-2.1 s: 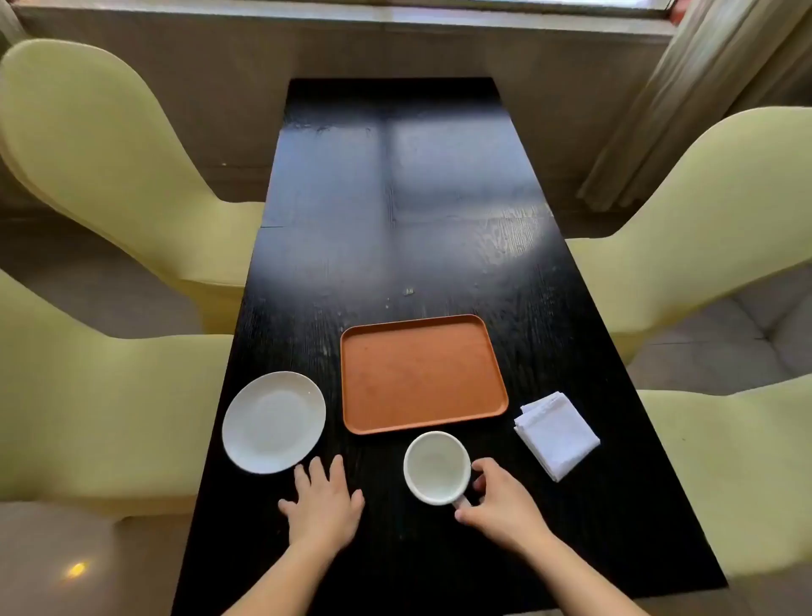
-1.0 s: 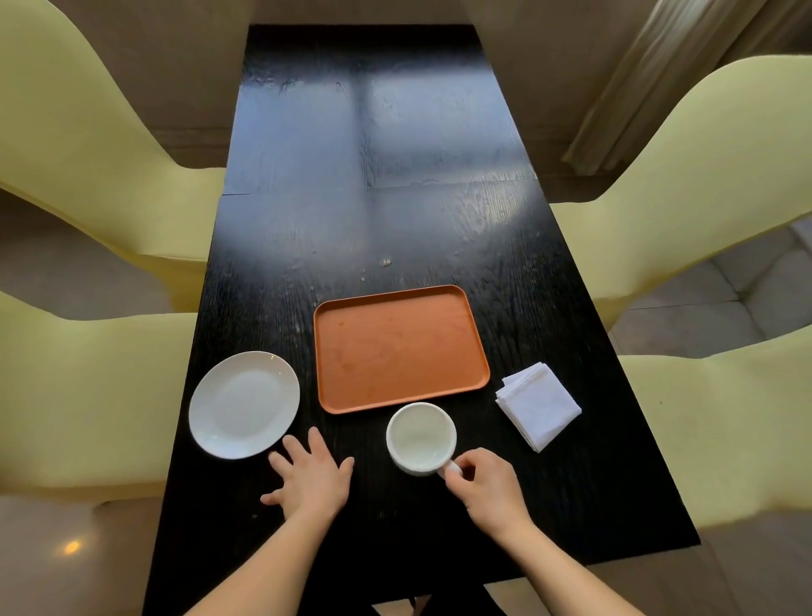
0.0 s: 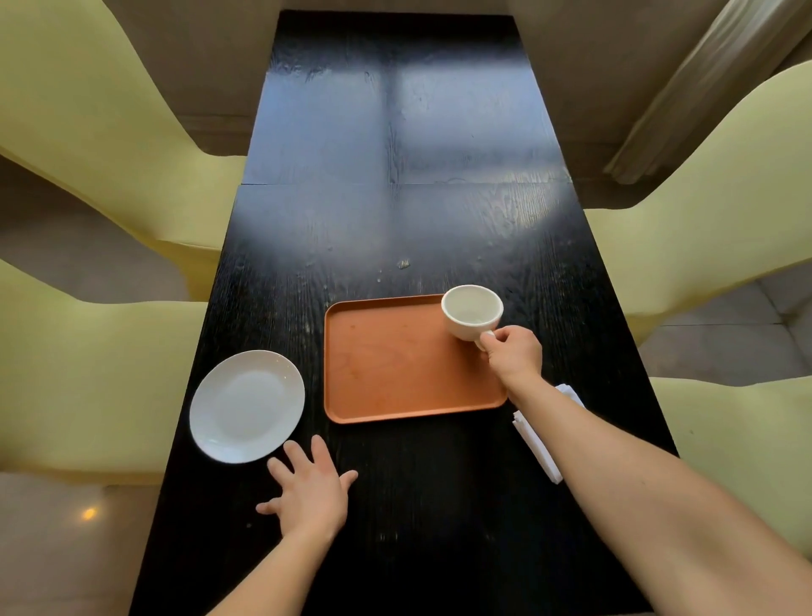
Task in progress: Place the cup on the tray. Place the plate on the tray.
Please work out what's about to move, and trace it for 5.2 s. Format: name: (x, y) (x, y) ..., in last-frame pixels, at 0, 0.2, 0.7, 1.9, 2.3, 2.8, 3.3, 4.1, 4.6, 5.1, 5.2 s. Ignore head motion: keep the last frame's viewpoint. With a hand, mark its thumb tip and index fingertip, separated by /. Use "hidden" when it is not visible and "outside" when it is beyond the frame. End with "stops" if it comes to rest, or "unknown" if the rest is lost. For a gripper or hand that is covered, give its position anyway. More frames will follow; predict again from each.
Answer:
small white plate: (247, 406) (247, 406) (247, 406) (247, 406) (245, 406) (255, 401) (343, 340) (367, 339) stops
white cloth napkin: (538, 445) (538, 445) (538, 445) (538, 445) (538, 445) (538, 445) (538, 445) (538, 445) (538, 445) (554, 429) (555, 433)
left hand: (353, 468)/(312, 439) (353, 468)/(312, 438) (354, 469)/(312, 438) (254, 498)/(217, 477) (260, 499)/(219, 478) (263, 498)/(225, 475) (271, 467)/(231, 435) (276, 470)/(232, 435) (285, 465)/(257, 436) (327, 460)/(309, 426) (328, 461)/(310, 427)
right hand: (484, 338)/(484, 349) (484, 336)/(481, 347) (485, 337)/(483, 348) (306, 421)/(314, 425) (294, 411)/(302, 410) (310, 412)/(309, 409) (385, 367)/(384, 364) (405, 362)/(412, 364) (444, 371)/(444, 360) (556, 421)/(585, 401) (554, 427)/(583, 416)

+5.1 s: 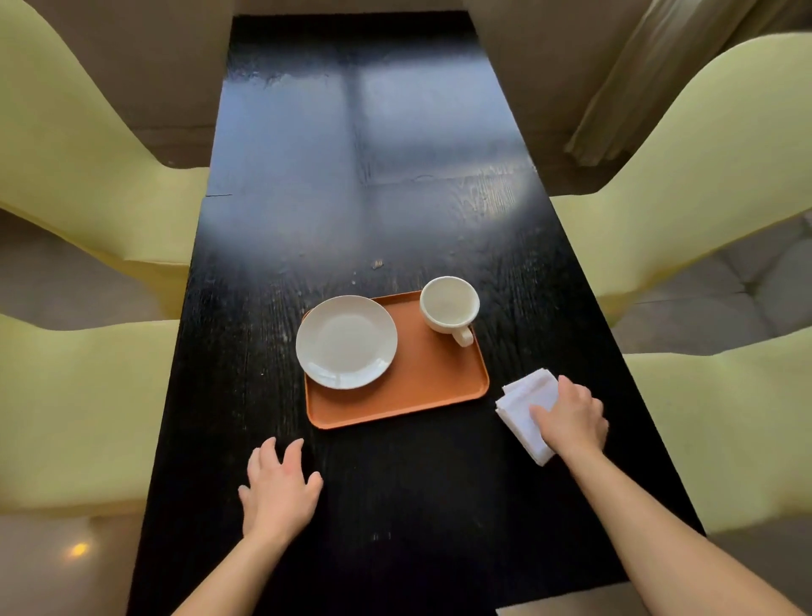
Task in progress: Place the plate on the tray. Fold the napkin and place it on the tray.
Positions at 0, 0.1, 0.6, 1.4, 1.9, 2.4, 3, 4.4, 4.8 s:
white cloth napkin: (530, 413) (530, 417) (464, 449) (404, 465) (404, 469) (399, 469) (394, 472) (388, 473) (384, 471)
left hand: (314, 467)/(293, 435) (315, 468)/(294, 435) (332, 479)/(315, 452) (398, 457)/(384, 459) (392, 470)/(387, 488) (384, 478)/(367, 460) (376, 459)/(357, 447) (408, 546)/(388, 485) (423, 576)/(410, 506)
right hand: (536, 405)/(563, 383) (536, 411)/(563, 397) (481, 467)/(491, 467) (391, 490)/(395, 484) (440, 464)/(439, 454) (420, 450)/(431, 460) (415, 457)/(415, 444) (406, 441)/(420, 438) (406, 454)/(414, 437)

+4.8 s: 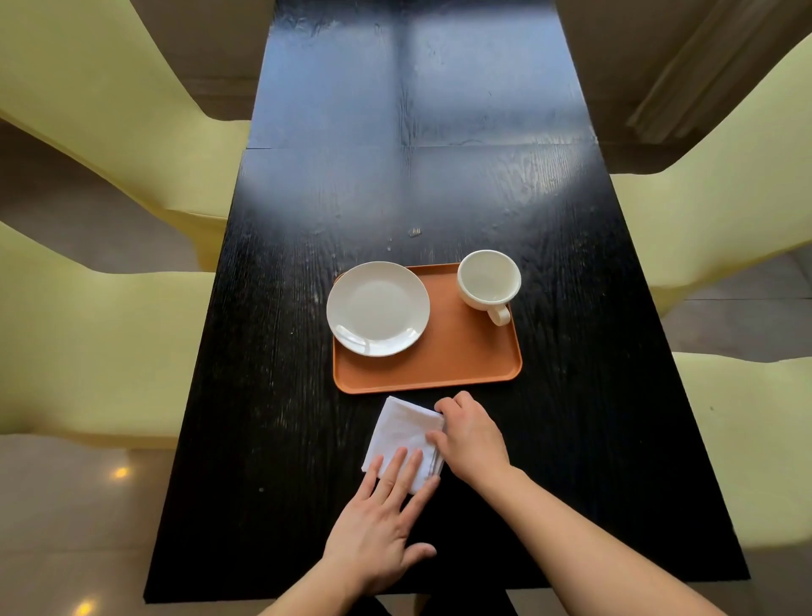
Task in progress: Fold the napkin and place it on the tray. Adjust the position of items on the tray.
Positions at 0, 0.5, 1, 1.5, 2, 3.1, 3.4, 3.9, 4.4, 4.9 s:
white cloth napkin: (405, 441) (408, 448) (448, 402) (465, 353) stops
left hand: (436, 547)/(428, 478) (396, 468)/(364, 425) (435, 420)/(403, 389) (446, 366)/(428, 335) (403, 390)/(404, 360) (365, 374)/(341, 339) (365, 374)/(342, 340) (364, 371)/(344, 336) (362, 354)/(350, 317) (363, 362)/(352, 316)
right hand: (428, 427)/(438, 411) (437, 436)/(441, 429) (472, 405)/(472, 393) (490, 359)/(494, 351) (516, 353)/(520, 340) (494, 302)/(494, 315) (496, 296)/(498, 307) (500, 291)/(510, 296) (430, 311)/(424, 314) (428, 315)/(426, 313)

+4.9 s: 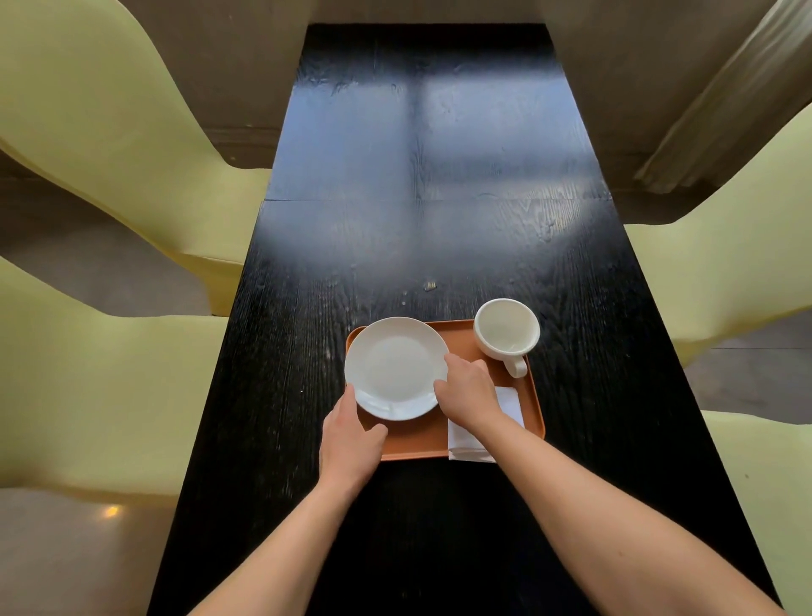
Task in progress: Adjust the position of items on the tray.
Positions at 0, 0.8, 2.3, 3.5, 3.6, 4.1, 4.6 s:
white cloth napkin: (483, 428) (483, 421) (496, 407) stops
left hand: (377, 429)/(366, 378) (409, 448)/(406, 415) (420, 470)/(413, 448) (475, 428)/(464, 404) (482, 427)/(483, 406) (479, 444)/(479, 417) (463, 474)/(477, 428)
right hand: (445, 377)/(443, 374) (516, 406)/(526, 399) (511, 421)/(533, 401) (532, 415)/(535, 419) (530, 414)/(533, 416) (531, 414)/(541, 403) (533, 431)/(531, 429)

